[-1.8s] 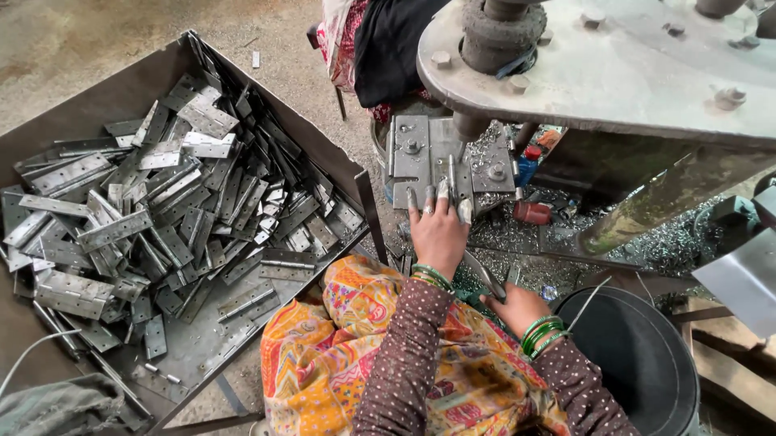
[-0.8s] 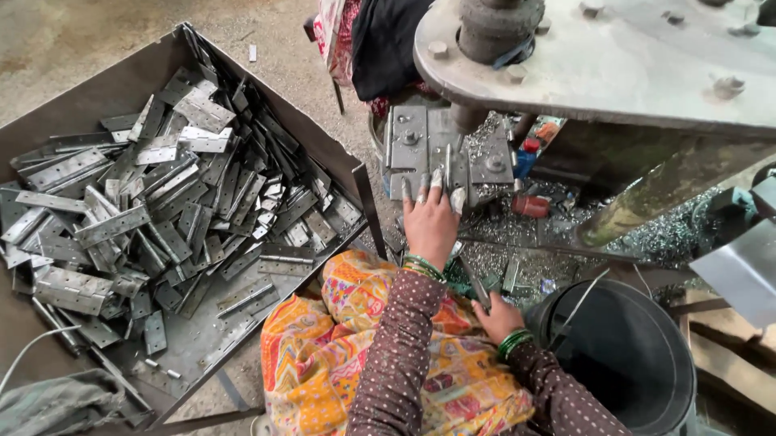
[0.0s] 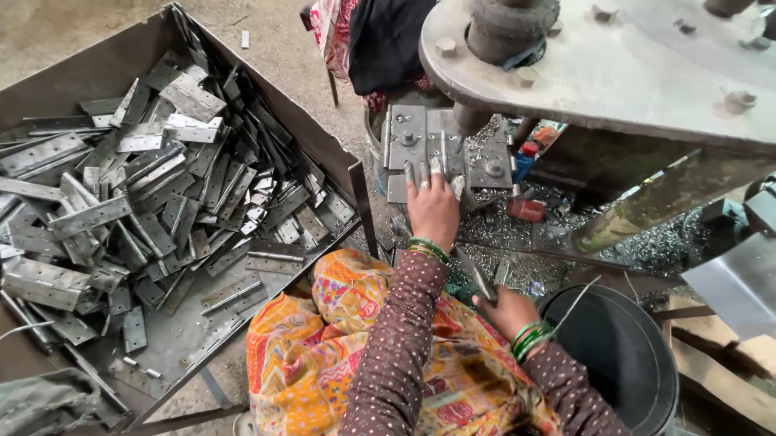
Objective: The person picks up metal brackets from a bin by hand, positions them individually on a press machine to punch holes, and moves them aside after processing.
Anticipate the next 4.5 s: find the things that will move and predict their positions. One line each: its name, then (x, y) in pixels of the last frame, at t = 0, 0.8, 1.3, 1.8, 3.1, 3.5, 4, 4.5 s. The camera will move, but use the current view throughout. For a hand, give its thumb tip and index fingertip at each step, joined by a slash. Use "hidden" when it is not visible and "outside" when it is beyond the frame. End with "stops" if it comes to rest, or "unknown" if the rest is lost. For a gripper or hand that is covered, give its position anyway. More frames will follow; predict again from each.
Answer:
metal press lever handle: (477, 275) (475, 285) (473, 286) (475, 280) (515, 292) (475, 290) stops
steel hinge bracket: (444, 155) (447, 141) (449, 139) (446, 131) (436, 136) stops
steel hinge bracket: hidden hidden hidden hidden hidden hidden (285, 238) (415, 218)
left hand: (448, 195)/(441, 185) (449, 186)/(446, 183) (453, 195)/(450, 194) (444, 183)/(443, 181) (279, 215)/(245, 184) (284, 243)/(261, 231) (279, 254)/(266, 245) (408, 228)/(399, 204)
right hand: (474, 300)/(495, 302) (474, 307)/(490, 302) (469, 310)/(483, 315) (473, 305)/(494, 308) (512, 320)/(522, 321) (470, 314)/(488, 323) (468, 311)/(486, 319) (471, 312)/(492, 317)

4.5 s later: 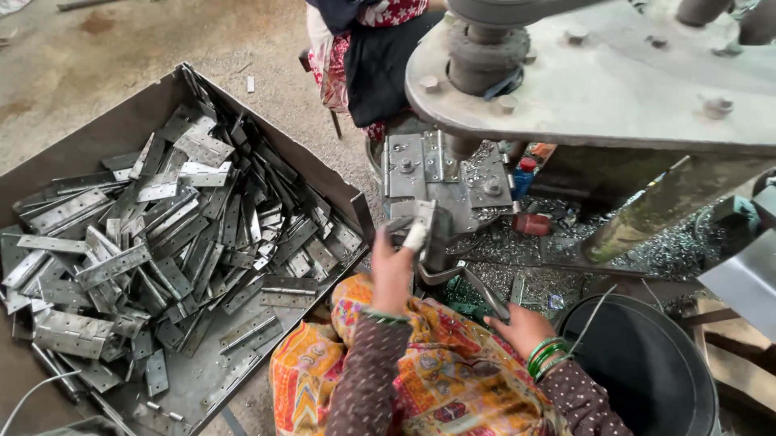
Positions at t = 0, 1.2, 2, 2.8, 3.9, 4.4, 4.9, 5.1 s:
steel hinge bracket: (423, 230) (444, 177) (445, 159) (442, 147) (439, 196) (449, 186) (450, 183) (444, 170)
left hand: (417, 240)/(407, 218) (454, 218)/(446, 211) (452, 206)/(449, 201) (442, 185)/(441, 186) (453, 228)/(447, 208) (465, 226)/(453, 215) (459, 230)/(449, 215) (452, 209)/(445, 198)

